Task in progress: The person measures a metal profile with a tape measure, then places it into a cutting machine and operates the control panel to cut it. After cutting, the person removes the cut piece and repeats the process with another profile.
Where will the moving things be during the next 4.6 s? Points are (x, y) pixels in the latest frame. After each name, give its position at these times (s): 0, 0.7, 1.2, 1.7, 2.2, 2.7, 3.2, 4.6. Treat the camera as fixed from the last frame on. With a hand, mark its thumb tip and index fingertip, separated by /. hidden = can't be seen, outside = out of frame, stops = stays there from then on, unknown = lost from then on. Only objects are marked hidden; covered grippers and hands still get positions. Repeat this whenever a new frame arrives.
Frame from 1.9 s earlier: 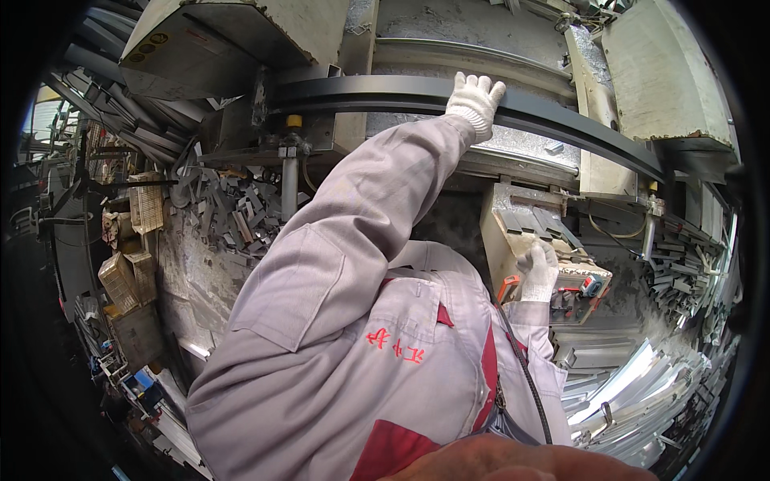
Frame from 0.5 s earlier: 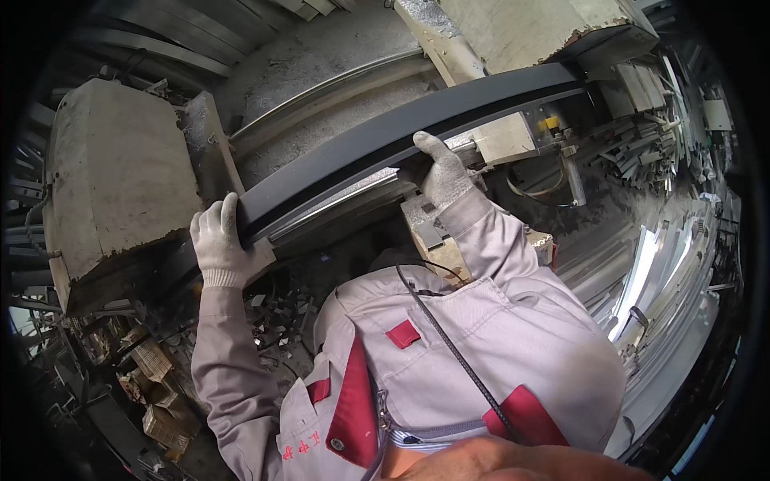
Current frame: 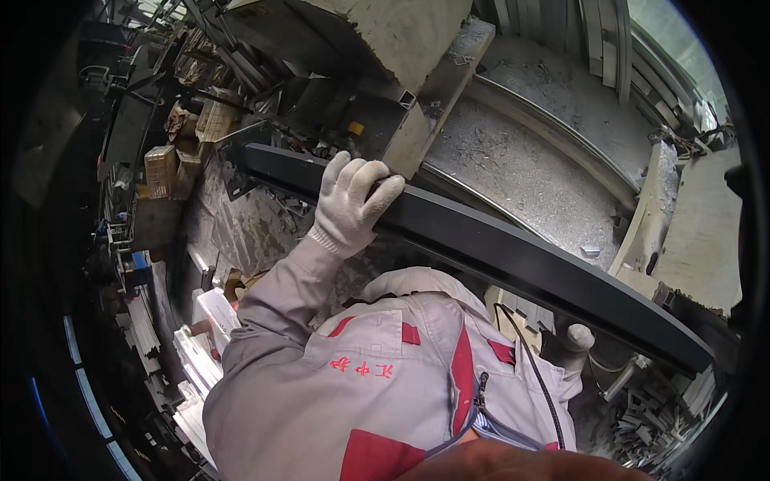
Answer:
dark gray metal profile post with base plate: (475, 238) (180, 379) (152, 337) (151, 246) (135, 248) (136, 247) (142, 236) (114, 236)
left hand: (386, 210)/(395, 180) (250, 294)/(223, 293) (235, 279)/(210, 271) (196, 264)/(182, 256) (145, 234)/(138, 232) (151, 224)/(143, 231) (141, 232)/(134, 245) (130, 220)/(123, 222)
right hand: (590, 295)/(579, 273) (322, 359)/(290, 285) (171, 272)/(153, 242) (205, 239)/(191, 218) (198, 235)/(189, 224) (161, 223)/(154, 216) (143, 218)/(138, 217) (113, 219)/(111, 222)

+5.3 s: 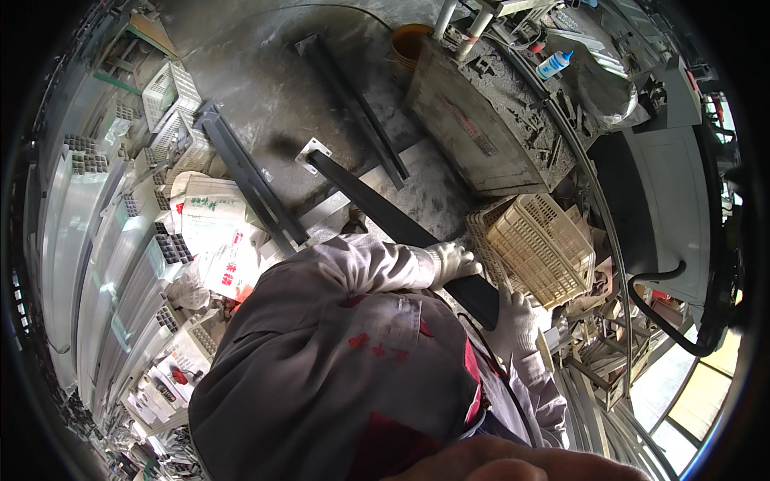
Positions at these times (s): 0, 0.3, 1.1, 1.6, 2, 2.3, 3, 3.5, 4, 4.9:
dark gray metal profile post with base plate: (399, 226) (353, 131) (338, 81) (354, 116) (356, 122) (351, 123) (318, 115) stops
dark gray metal profile post with base plate: (244, 186) (244, 186) (244, 186) (244, 186) (244, 186) (244, 186) (244, 186) (244, 186) (284, 239) (267, 218)
left hand: (442, 285)/(479, 268) (424, 224)/(454, 218) (330, 172)/(334, 162) (359, 250)/(346, 233) (357, 248)/(347, 231) (357, 248)/(347, 230) (342, 250)/(338, 254) (316, 282)/(313, 291) (318, 273)/(315, 273) (322, 272)/(319, 273)
right hand: (487, 330)/(507, 285) (457, 269)/(475, 230) (382, 159)/(399, 141) (390, 194)/(407, 181) (390, 196)/(407, 185) (392, 198)/(405, 185) (394, 230)/(396, 215) (389, 234)/(391, 222) (393, 224)/(392, 213) (387, 221)/(391, 211)

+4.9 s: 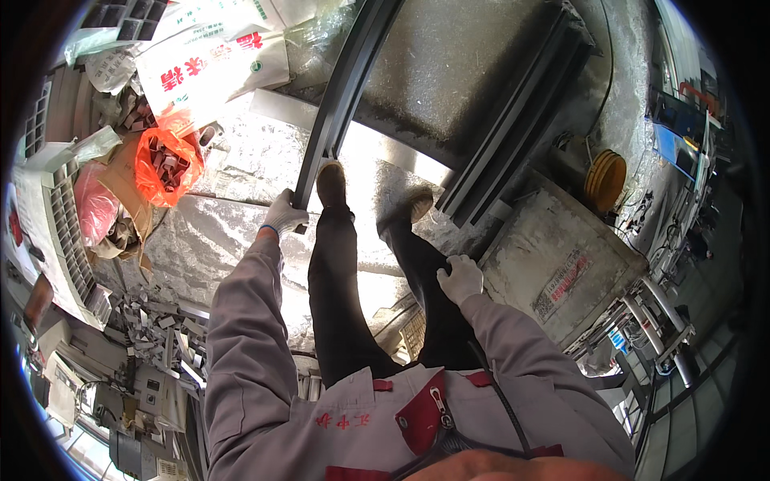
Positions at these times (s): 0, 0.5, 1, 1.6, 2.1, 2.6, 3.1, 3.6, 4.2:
dark gray metal profile post with base plate: (337, 87) (414, 52) (405, 86) (508, 242) (647, 171) hidden hidden hidden (107, 432)
left hand: (307, 216)/(298, 203) (401, 271)/(367, 238) (353, 330)/(324, 293) (332, 394)/(312, 386) (287, 351)/(258, 347) (245, 371)/(207, 377) (258, 379)/(232, 376) (243, 366)/(218, 358) (246, 371)/(226, 362)
right hand: (441, 271)/(450, 262) (376, 152)/(401, 131) (347, 157)/(366, 127) (400, 249)/(388, 244) outside/(455, 478) unknown

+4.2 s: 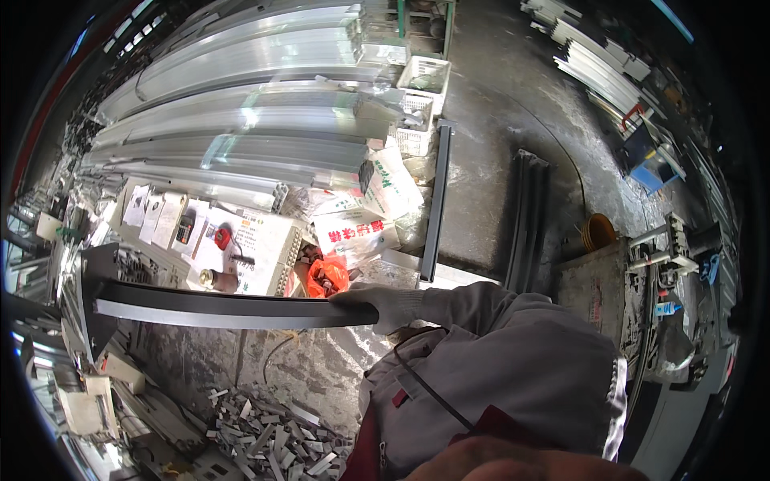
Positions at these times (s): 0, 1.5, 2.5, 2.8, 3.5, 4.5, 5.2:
dark gray metal profile post with base plate: (283, 313) (218, 369) (134, 353) (119, 351) (89, 387) (112, 440) (118, 436)
left hand: (368, 404)/(350, 401) (335, 448)/(340, 449) (139, 374)/(129, 371) (123, 364)/(115, 357) (98, 397)/(88, 400) (122, 449)/(117, 452) (128, 445)/(124, 448)
right hand: (374, 328)/(329, 301) (248, 373)/(241, 359) (142, 322)/(138, 324) (116, 324)/(112, 331) (81, 366)/(80, 377) (101, 425)/(104, 435) (108, 422)/(110, 432)

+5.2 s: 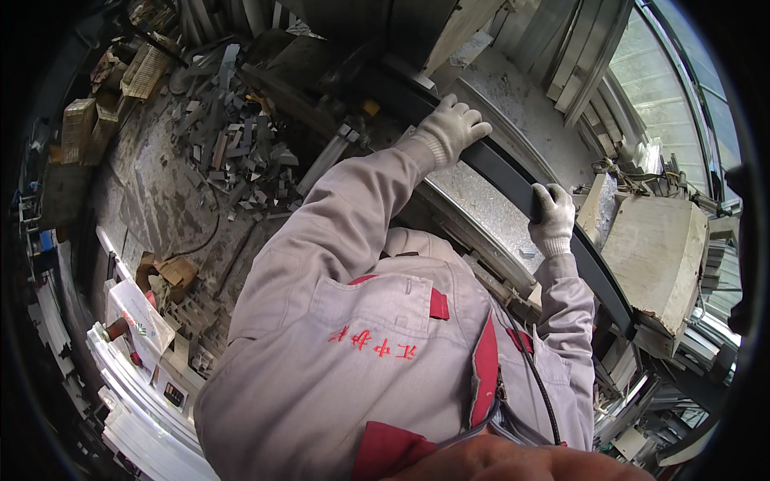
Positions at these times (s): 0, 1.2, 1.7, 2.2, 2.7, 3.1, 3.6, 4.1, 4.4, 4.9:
dark gray metal profile post with base plate: (500, 170) (500, 181) (543, 224) (539, 223) (539, 228) (498, 192) (495, 189) (498, 192) (496, 191) (486, 185)
left hand: (459, 139)/(483, 131) (450, 147)/(479, 136) (439, 149)/(475, 126) (438, 139)/(470, 118) (437, 145)/(476, 128) (441, 156)/(478, 138) (445, 153)/(480, 140) (445, 161)/(480, 140) stops
right hand: (539, 216)/(536, 185) (534, 224)/(539, 189) (526, 209)/(537, 190) (524, 208)/(529, 185) (521, 209)/(523, 187) (527, 231)/(535, 197) (533, 233)/(540, 200) (532, 233)/(543, 201) (529, 231)/(542, 201) (528, 223)/(544, 200)

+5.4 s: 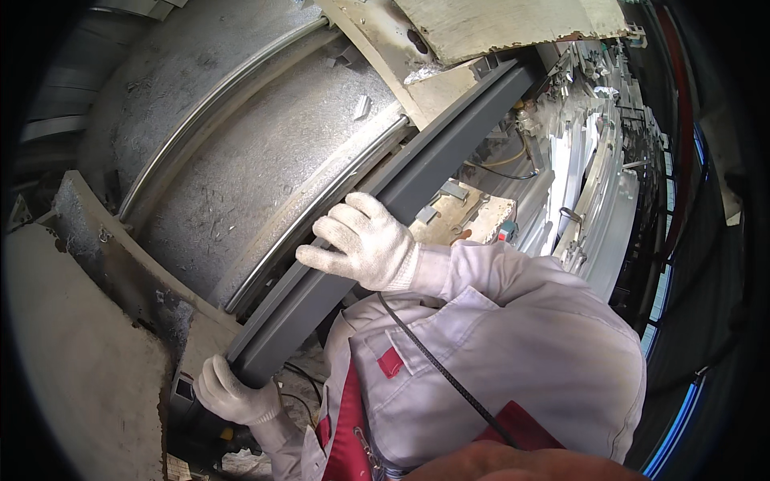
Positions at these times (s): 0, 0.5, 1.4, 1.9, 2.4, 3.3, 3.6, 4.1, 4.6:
dark gray metal profile post with base plate: (361, 225) (364, 211) (288, 295) (282, 258) (282, 254) (286, 250) (291, 252) (307, 268) (371, 212)
left hand: (238, 358)/(214, 354) (242, 356)/(211, 354) (247, 351)/(220, 339) (267, 304)/(245, 285) (264, 306)/(245, 284) (264, 303)/(246, 282) (263, 304)/(248, 284) (269, 312)/(258, 295) (264, 324)/(247, 310)
right hand: (335, 263)/(302, 255) (319, 259)/(295, 250) (358, 226)/(304, 224) (406, 148)/(358, 134) (404, 145)/(358, 132) (399, 146)/(359, 139) (404, 149)/(362, 139) (398, 173)/(369, 158) (383, 194)/(360, 174)

